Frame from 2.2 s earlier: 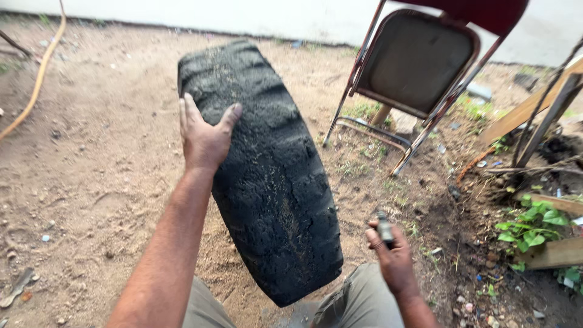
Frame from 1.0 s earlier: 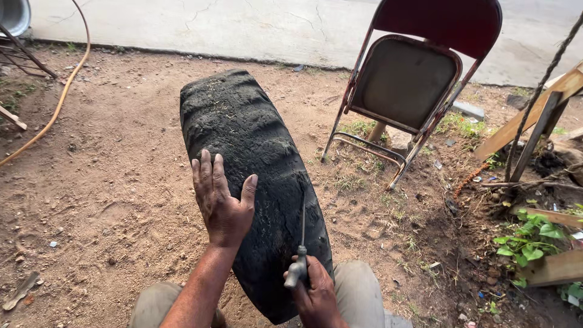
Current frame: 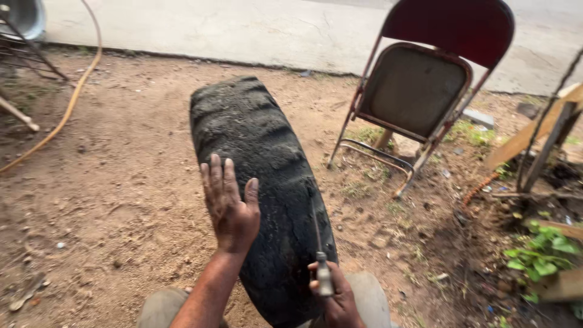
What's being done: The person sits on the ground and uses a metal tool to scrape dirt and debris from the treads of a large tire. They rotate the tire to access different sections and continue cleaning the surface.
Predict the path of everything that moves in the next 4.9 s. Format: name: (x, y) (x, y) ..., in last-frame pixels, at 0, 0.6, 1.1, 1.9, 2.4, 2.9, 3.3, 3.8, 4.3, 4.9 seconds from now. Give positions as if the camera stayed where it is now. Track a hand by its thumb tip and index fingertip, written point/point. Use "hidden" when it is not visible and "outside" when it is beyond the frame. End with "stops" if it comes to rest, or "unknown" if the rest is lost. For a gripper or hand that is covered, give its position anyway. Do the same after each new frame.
metal pick tool with gray handle: (322, 257) (331, 254) (327, 257) (338, 249) (368, 208) (357, 222) (358, 223) (360, 229) (355, 233) (363, 224)
left hand: (254, 181)/(227, 159) (295, 180)/(292, 140) (304, 194)/(303, 155) (322, 187)/(304, 154) (324, 184)/(306, 157) (327, 183)/(308, 157) (322, 192)/(308, 152) (333, 181)/(312, 153) (329, 177)/(311, 151) (328, 176)/(310, 149)
right hand: (313, 281)/(312, 267) (324, 253)/(332, 233) (318, 260)/(324, 237) (329, 253)/(335, 234) (357, 213)/(356, 207) (352, 228)/(352, 218) (349, 224)/(352, 211) (354, 236)/(354, 223) (347, 235)/(350, 219) (354, 224)/(352, 216)

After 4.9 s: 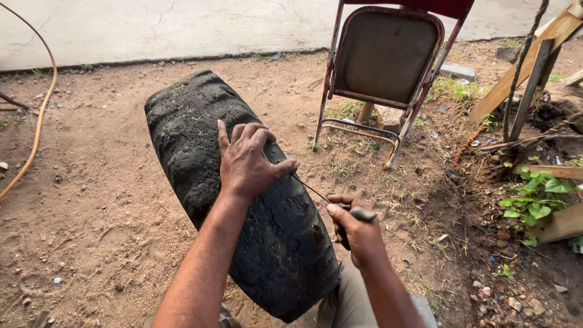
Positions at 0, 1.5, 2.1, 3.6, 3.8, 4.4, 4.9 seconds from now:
large worn black tire: (240, 193) (240, 190) (237, 192) (233, 185) (227, 188) (227, 188) (229, 183)
metal pick tool with gray handle: (341, 207) (299, 265) (268, 274) (283, 267) (272, 268) (234, 270) (241, 262)
left hand: (295, 165)/(273, 142) (275, 220)/(277, 148) (277, 217)/(268, 150) (268, 202)/(214, 162) (235, 274)/(200, 247) (236, 281)/(238, 275) (242, 265)/(242, 274)
right hand: (330, 209)/(329, 201) (292, 288)/(294, 276) (252, 311)/(250, 282) (276, 297)/(276, 273) (263, 297)/(265, 273) (320, 224)/(324, 212) (314, 219)/(313, 200)

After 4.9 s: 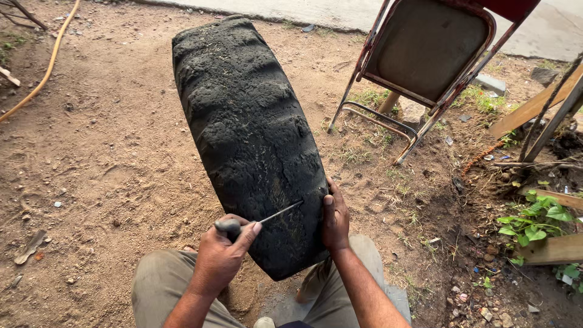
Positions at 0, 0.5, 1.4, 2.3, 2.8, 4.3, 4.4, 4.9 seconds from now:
metal pick tool with gray handle: (253, 224) (255, 221) (287, 171) (280, 202) (252, 224) (246, 216) stops
left hand: (254, 228)/(252, 236) (261, 221)/(249, 236) (311, 164)/(276, 150) (295, 196)/(267, 200) (256, 214)/(243, 231) (247, 204)/(236, 223) stops
right hand: (330, 197)/(330, 179) (332, 201)/(331, 182) (334, 202)/(332, 182) (333, 203)/(329, 184) (328, 202)/(328, 183) (305, 213)/(328, 182) stops

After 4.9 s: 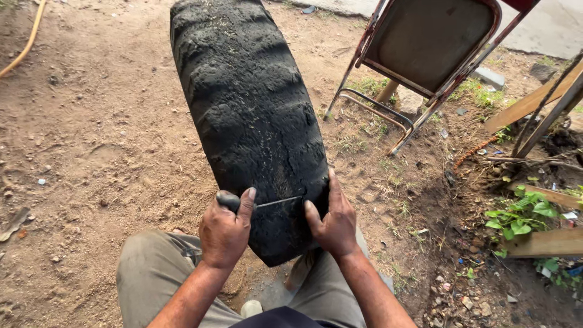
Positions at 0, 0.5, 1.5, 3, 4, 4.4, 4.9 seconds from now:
large worn black tire: (251, 123) (257, 123) (261, 125) (245, 103) stops
metal pick tool with gray handle: (251, 206) (296, 244) (295, 222) (328, 216) (317, 218) (308, 218) (310, 211)
left hand: (253, 193)/(238, 207) (313, 254)/(290, 246) (318, 238)/(294, 221) (241, 89)/(176, 61) (238, 88)/(174, 61) (236, 83)/(173, 56) (237, 78)/(173, 49)
right hand: (311, 204)/(335, 170) (336, 201)/(336, 174) (284, 264)/(300, 217) (323, 221)/(326, 210) (311, 222)/(312, 215) (302, 225)/(303, 211) (307, 215)/(309, 201)

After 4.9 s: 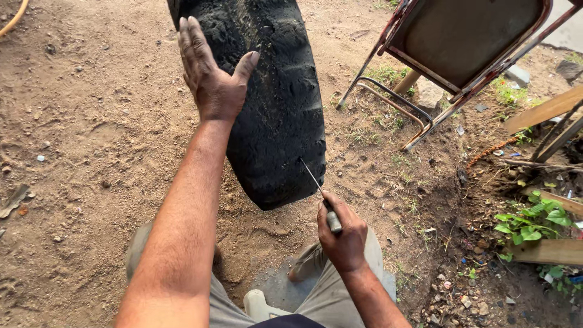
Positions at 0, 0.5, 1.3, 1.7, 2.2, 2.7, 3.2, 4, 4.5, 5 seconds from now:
large worn black tire: (261, 82) (264, 82) (279, 99) (275, 95) (278, 98) (271, 91) (270, 98) (263, 93) (287, 92) (284, 96)
metal pick tool with gray handle: (326, 202) (326, 202) (366, 208) (344, 220) (369, 214) (362, 207) (363, 208) (347, 223) (378, 216) (431, 177)
left hand: (256, 57)/(190, 21) (262, 58)/(196, 24) (302, 138)/(247, 107) (248, 68)/(194, 35) (247, 41)/(216, 22) (246, 44)/(203, 22) (245, 47)/(209, 27) (230, 27)/(195, 11) (274, 32)/(239, 17) (338, 123)/(313, 87)
right hand: (323, 207)/(326, 192) (322, 207)/(324, 191) (362, 215)/(365, 199) (339, 229)/(345, 210) (362, 223)/(363, 225) (356, 215)/(362, 221) (358, 216)/(366, 216) (346, 231)/(350, 228) (376, 222)/(384, 218) (422, 181)/(435, 180)

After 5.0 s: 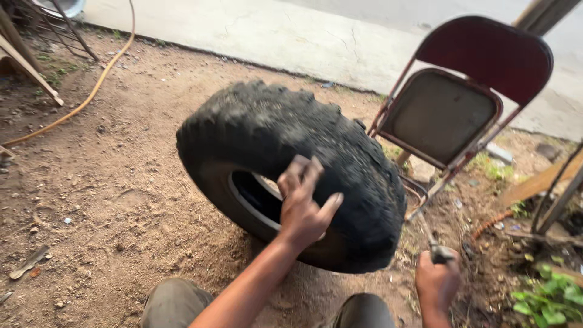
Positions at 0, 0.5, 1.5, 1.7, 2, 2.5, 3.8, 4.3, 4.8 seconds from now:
large worn black tire: (291, 173) (276, 171) (271, 188) (276, 195) (289, 200) (287, 200) (278, 186) (292, 169) (287, 172)
metal pick tool with gray handle: (435, 248) (382, 246) (336, 252) (342, 252) (369, 242) (329, 224) (338, 249) (348, 256) (361, 251)
left hand: (339, 196)/(317, 165) (211, 165)/(177, 150) (207, 222)/(187, 211) (223, 227)/(190, 214) (257, 236)/(215, 229) (265, 240)/(219, 212) (250, 199)/(219, 187) (273, 159)/(236, 153) (266, 147)/(237, 149)
right hand: (426, 252)/(439, 251) (377, 254)/(386, 247) (326, 254)/(334, 249) (329, 251)/(334, 249) (360, 241)/(357, 235) (331, 227)/(325, 220) (340, 250)/(335, 248) (348, 257)/(344, 252) (350, 250)/(352, 240)

